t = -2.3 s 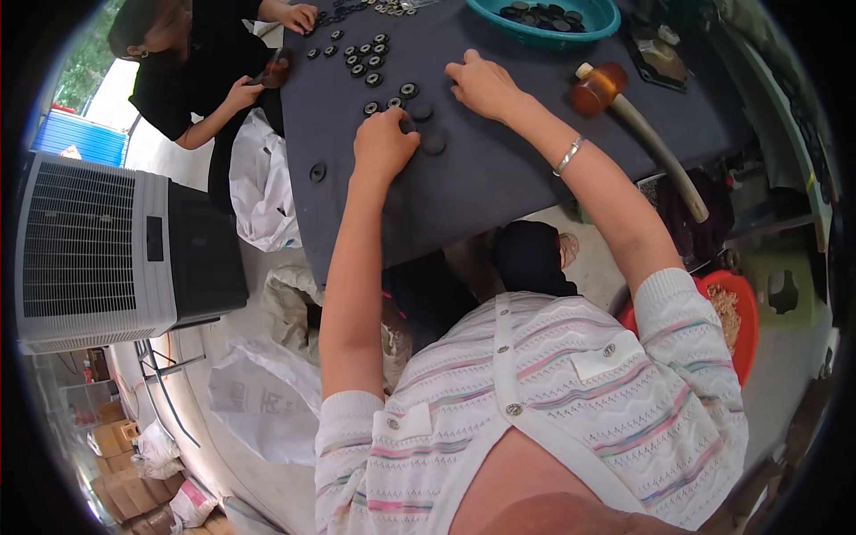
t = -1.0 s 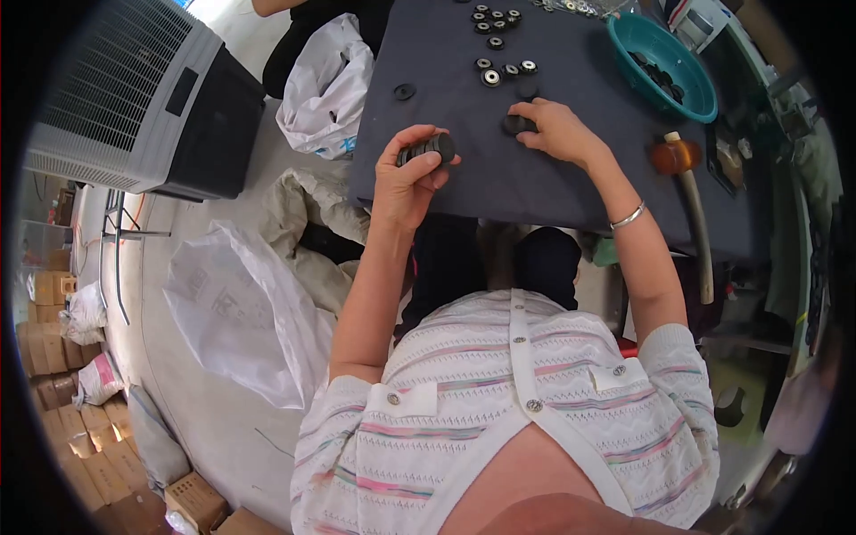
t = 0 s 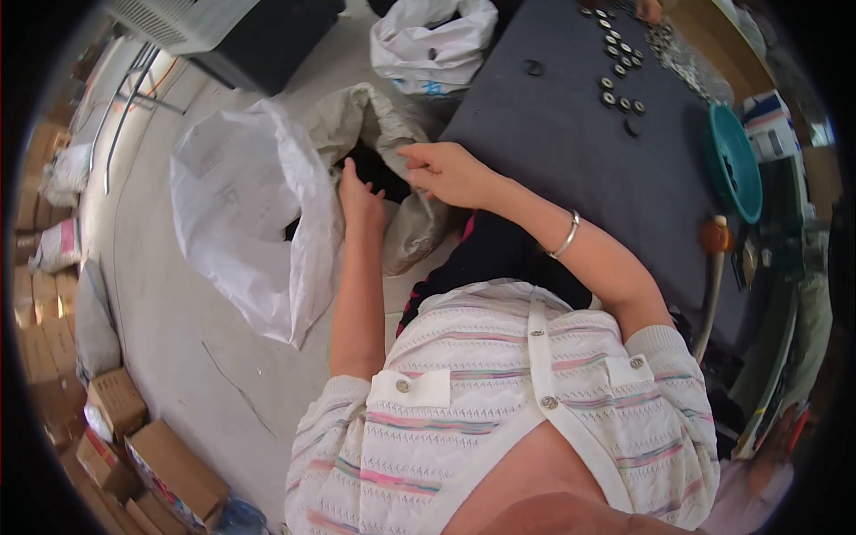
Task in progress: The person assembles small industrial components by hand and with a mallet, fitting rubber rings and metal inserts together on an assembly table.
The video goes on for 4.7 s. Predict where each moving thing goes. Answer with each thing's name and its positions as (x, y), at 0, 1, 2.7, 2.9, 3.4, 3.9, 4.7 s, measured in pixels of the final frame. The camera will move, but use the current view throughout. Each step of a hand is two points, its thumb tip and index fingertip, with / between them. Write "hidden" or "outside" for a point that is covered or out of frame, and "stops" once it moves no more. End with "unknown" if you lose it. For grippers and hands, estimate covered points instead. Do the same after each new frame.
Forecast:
black capped wheel: (633, 127) (456, 143) hidden hidden hidden hidden hidden
left hand: (344, 159)/(350, 167) (386, 201)/(385, 193) (446, 131)/(448, 122) (470, 119)/(474, 109) (572, 108)/(579, 95) (624, 83)/(621, 59) (628, 70)/(630, 52)
right hand: (410, 172)/(402, 145) (454, 155)/(450, 140) (801, 383)/(805, 372) (769, 270)/(770, 261) (700, 229)/(708, 220) (695, 209)/(702, 198) (667, 194)/(675, 181)

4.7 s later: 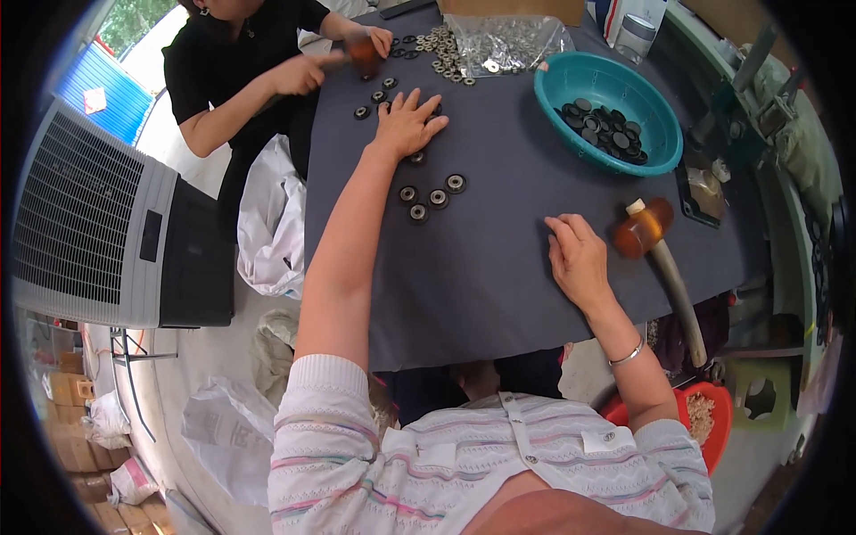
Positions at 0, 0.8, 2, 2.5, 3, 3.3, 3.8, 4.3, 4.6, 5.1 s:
teal plastic basin: (607, 112) (607, 112) (610, 106) (589, 111) (584, 114) (584, 114) (596, 111) stops
handful of black rubber caps: hidden hidden hidden hidden (551, 134) (570, 145) (557, 106) (523, 195) (477, 246) (359, 238)
left hand: (446, 122)/(438, 96) (457, 169)/(457, 135) (482, 212)/(473, 174) (578, 166)/(577, 105) (579, 161)/(574, 117) (582, 153)/(582, 130) (568, 94)/(551, 80) (532, 176)/(518, 153) (488, 228)/(475, 206) (362, 228)/(352, 209)
right hand: (557, 239)/(553, 221) (555, 227)/(551, 215) (660, 137)/(661, 142) (655, 152)/(659, 143) (650, 155)/(653, 151) (653, 155)/(655, 151) (657, 146)/(661, 148) (539, 225)/(551, 191) (513, 252)/(509, 235) (547, 256)/(541, 240)

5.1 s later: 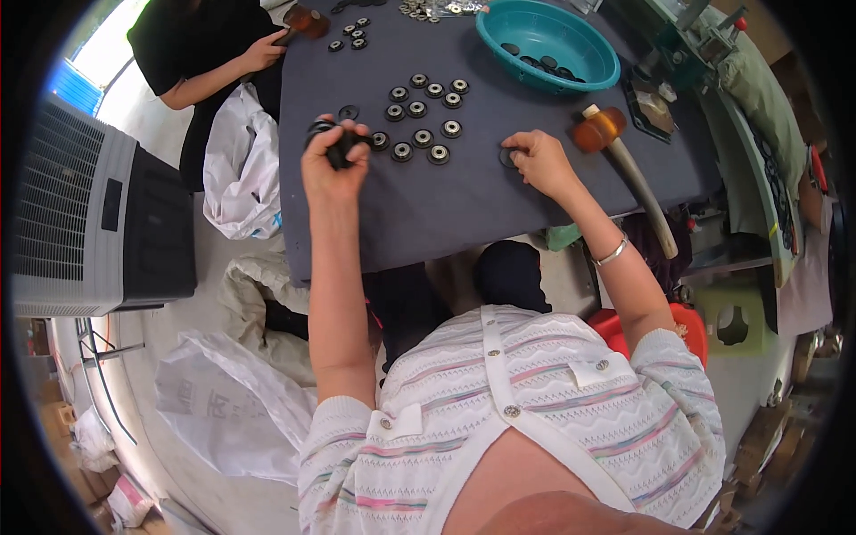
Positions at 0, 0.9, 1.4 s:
handful of black rubber caps: (337, 143) (316, 154) (318, 152)
single black rubber cap: (510, 156) (374, 112) (385, 136)
left hand: (342, 131)/(330, 118) (316, 139)/(304, 136) (318, 137)/(306, 133)
right hand: (514, 157)/(507, 145) (377, 120)/(364, 103) (393, 143)/(375, 129)

